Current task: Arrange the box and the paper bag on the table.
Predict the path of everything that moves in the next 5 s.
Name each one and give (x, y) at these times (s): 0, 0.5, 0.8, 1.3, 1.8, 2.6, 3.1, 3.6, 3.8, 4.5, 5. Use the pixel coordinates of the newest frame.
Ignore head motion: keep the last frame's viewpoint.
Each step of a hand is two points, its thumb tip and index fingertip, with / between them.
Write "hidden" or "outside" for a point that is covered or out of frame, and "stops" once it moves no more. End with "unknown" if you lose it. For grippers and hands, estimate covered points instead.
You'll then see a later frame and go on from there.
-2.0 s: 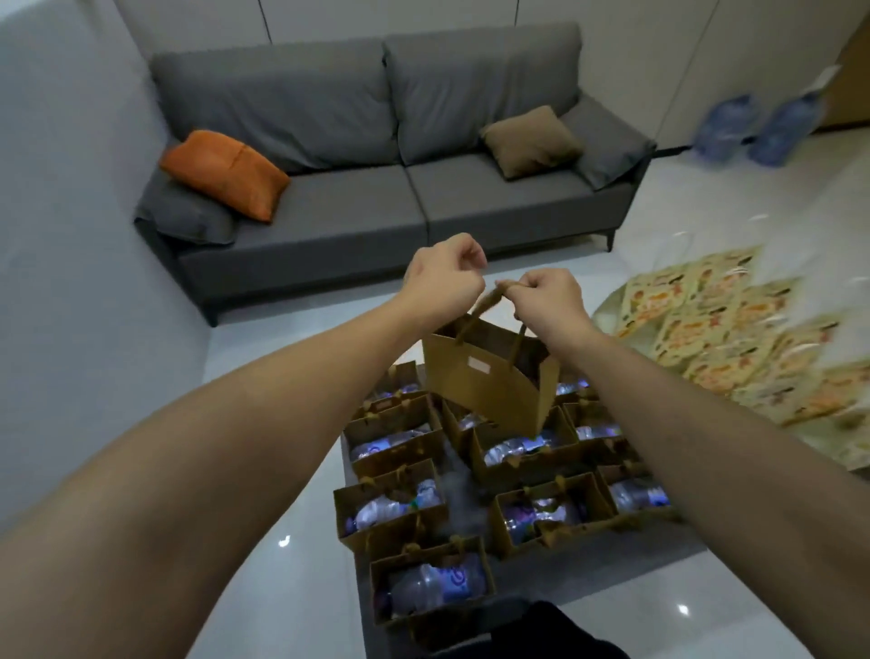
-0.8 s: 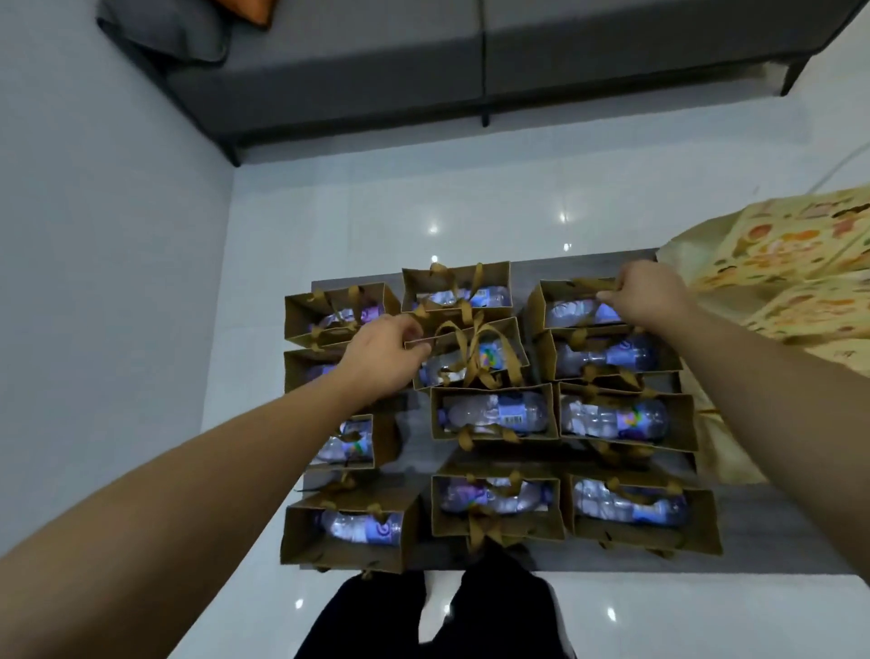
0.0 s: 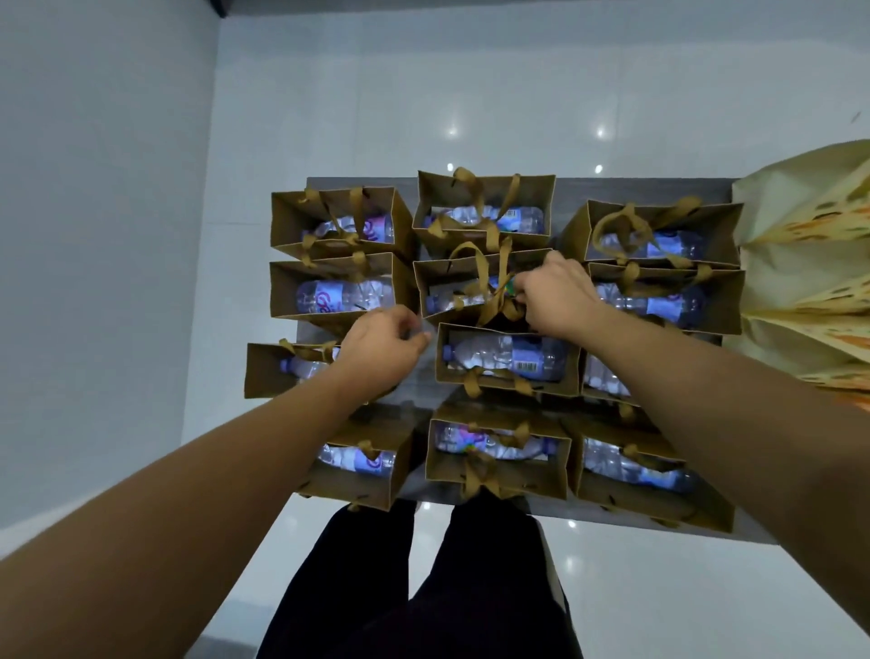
brown paper bag with bottle: (476, 288) (476, 282) (477, 286) (485, 285) (480, 286) (474, 267) (407, 311) (287, 384) (227, 425) (144, 510) (221, 518)
brown paper bag with bottle: (359, 465) (359, 465) (359, 465) (359, 465) (359, 465) (359, 465) (359, 465) (359, 465) (359, 465) (342, 454) (361, 445)
left hand: (426, 330)/(419, 322) (420, 354)/(409, 343) (410, 359)/(402, 353) (417, 358)/(410, 352) (419, 358)/(410, 347) (451, 332)/(470, 248) (412, 369)/(397, 354) (179, 405)/(142, 426) (104, 459)/(69, 479) (86, 516)/(64, 534) (186, 521)/(167, 540)
right hand: (525, 293)/(521, 294) (515, 270)/(510, 274) (518, 285)/(516, 277) (544, 286)/(550, 252) (550, 282)/(553, 282) (552, 275)/(542, 287) (462, 311)/(453, 332) (341, 372)/(344, 391) (240, 439)/(270, 447) (328, 522)/(328, 480) (358, 507)/(359, 468)

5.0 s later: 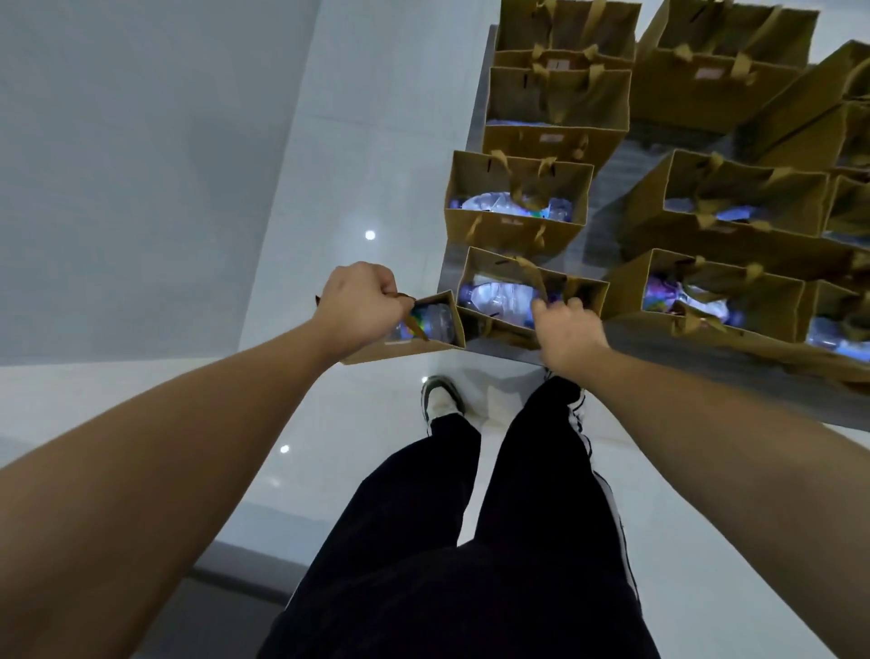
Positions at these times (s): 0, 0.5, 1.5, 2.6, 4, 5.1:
brown paper bag with bottle: (405, 330) (398, 313) (515, 291) (506, 287) stops
brown paper bag with bottle: (523, 302) (507, 298) (616, 375) outside (739, 118) (745, 113)
brown paper bag with bottle: (720, 61) (720, 61) (720, 61) hidden (714, 53) (774, 22)
left hand: (404, 302)/(385, 315) (411, 287)/(401, 302) (575, 259)/(551, 254) outside (755, 97)/(744, 53) outside
right hand: (543, 345)/(543, 308) (538, 284)/(539, 299) (655, 366)/(660, 381) outside (803, 80)/(792, 91) (799, 70)/(795, 80)

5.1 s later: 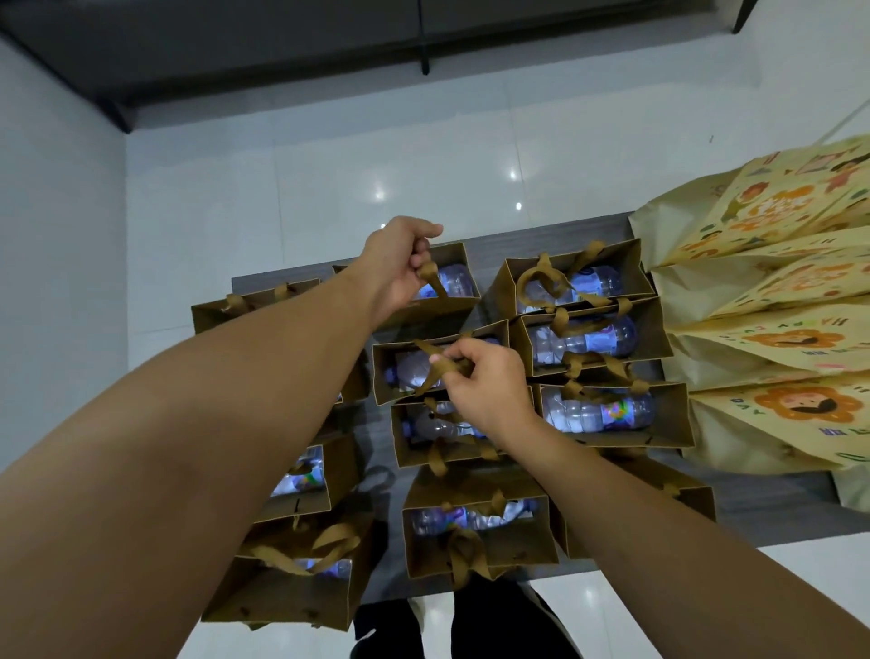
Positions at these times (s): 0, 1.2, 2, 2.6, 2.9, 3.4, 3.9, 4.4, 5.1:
brown paper bag with bottle: (432, 364) (398, 299) (435, 333) stops
brown paper bag with bottle: (421, 285) (324, 204) (314, 388) (420, 647) outside outside outside (583, 643) (567, 616)
brown paper bag with bottle: (659, 496) (659, 496) (659, 496) (659, 496) (659, 496) (659, 496) (659, 496) (625, 508) (618, 500)
left hand: (437, 242)/(427, 236) (295, 98)/(272, 87) (287, 186)/(196, 203) unknown
right hand: (434, 356)/(437, 363) (416, 288)/(401, 271) (289, 376)/(339, 183) outside outside outside outside/(643, 649) (658, 581)/(680, 529) (668, 548)/(689, 524)

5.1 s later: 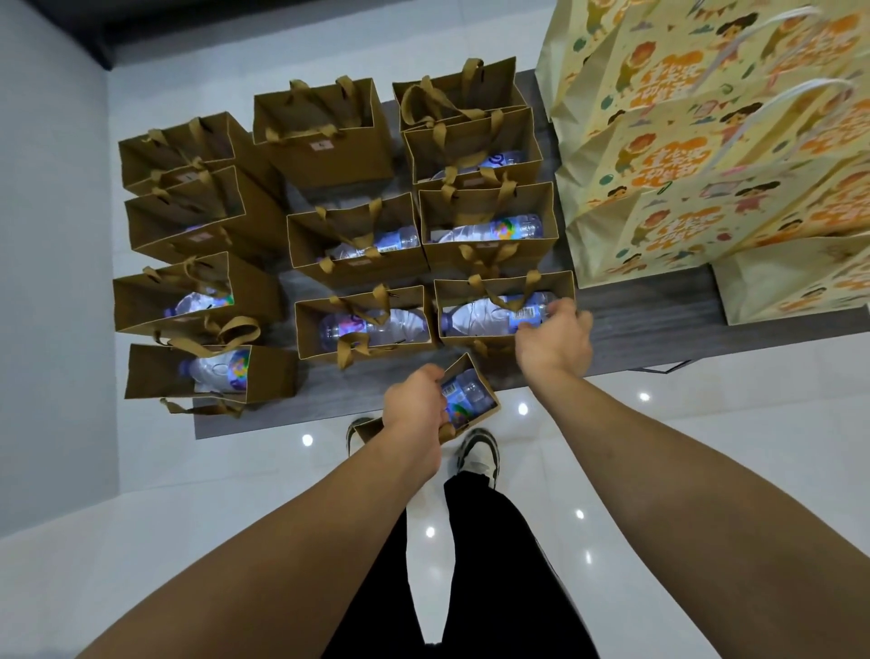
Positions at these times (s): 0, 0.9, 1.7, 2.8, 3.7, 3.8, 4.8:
brown paper bag with bottle: (449, 404) (449, 401) (501, 406) (527, 311) stops
brown paper bag with bottle: (503, 310) (496, 311) (670, 401) (625, 497) outside outside outside
left hand: (440, 373)/(440, 382) (440, 380)/(438, 393) (532, 379)/(540, 378) (656, 580)/(697, 471) unknown
right hand: (528, 323)/(551, 307) (496, 270)/(494, 279) (742, 354)/(714, 354) (815, 427)/(757, 467) unknown

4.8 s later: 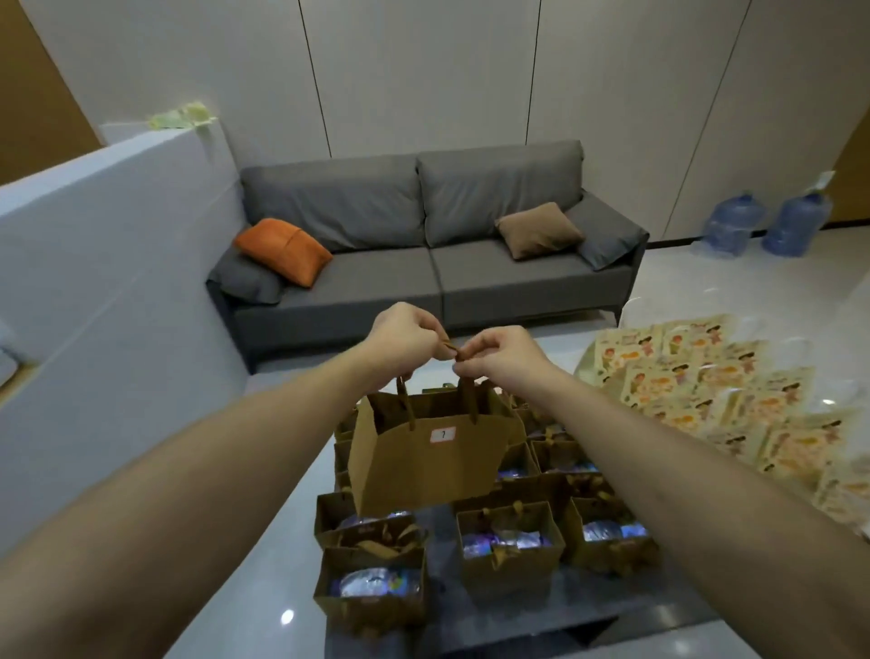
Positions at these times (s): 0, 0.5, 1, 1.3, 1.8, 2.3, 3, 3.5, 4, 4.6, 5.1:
brown paper bag with bottle: (432, 448) (429, 412) (428, 416) (430, 414) (433, 422) (436, 419) (425, 399) (393, 353) (401, 371) (387, 399) (427, 410)
brown paper bag with bottle: (510, 469) (510, 469) (510, 469) (510, 469) (490, 464) (491, 474) (489, 432) (522, 363) (507, 384) (472, 434) (480, 420)
left hand: (453, 348)/(452, 350) (448, 357)/(449, 359) (436, 359)/(440, 360) (435, 369)/(440, 371) (436, 376)/(440, 376) (438, 374)/(441, 376) (426, 331)/(428, 331) (400, 250)/(406, 247) (394, 274)/(398, 274) (388, 340)/(391, 339) (439, 373)/(443, 365)
right hand: (454, 368)/(457, 360) (526, 463)/(525, 461) (506, 494)/(493, 461) (511, 483)/(494, 451) (502, 479)/(501, 476) (512, 472)/(502, 461) (495, 409)/(499, 414) (506, 302)/(516, 313) (492, 328)/(501, 338) (470, 405)/(477, 410) (467, 387)/(470, 402)

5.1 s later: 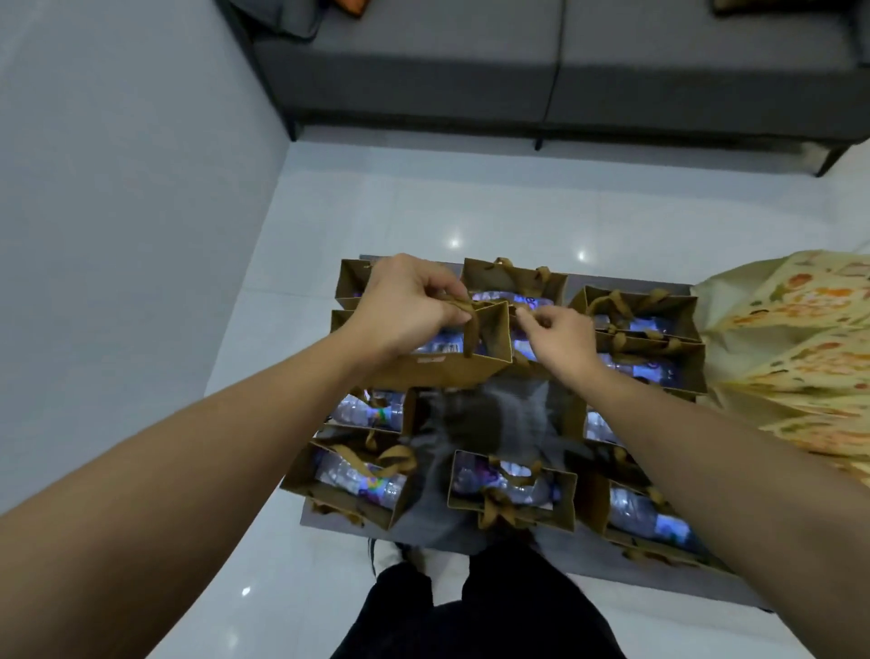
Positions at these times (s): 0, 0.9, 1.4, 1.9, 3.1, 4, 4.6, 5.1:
brown paper bag with bottle: (438, 345) (514, 404) (518, 410) stops
brown paper bag with bottle: (527, 342) (510, 338) stops
brown paper bag with bottle: (601, 424) (601, 424) (601, 424) (601, 424) (601, 424) (637, 427) (639, 433) (718, 477)
left hand: (464, 316)/(472, 308) (513, 409)/(516, 396) (486, 505)/(490, 483) (457, 484)/(461, 487) (586, 445)/(588, 444) (580, 450)/(582, 447) (599, 441)/(600, 438) (779, 453)/(771, 417)
right hand: (520, 308)/(518, 329) (574, 431)/(576, 426) (535, 523)/(522, 505) (528, 506)/(520, 499) (668, 485)/(666, 422) (659, 448)/(653, 409) (690, 434)/(682, 430) (810, 403)/(792, 401)

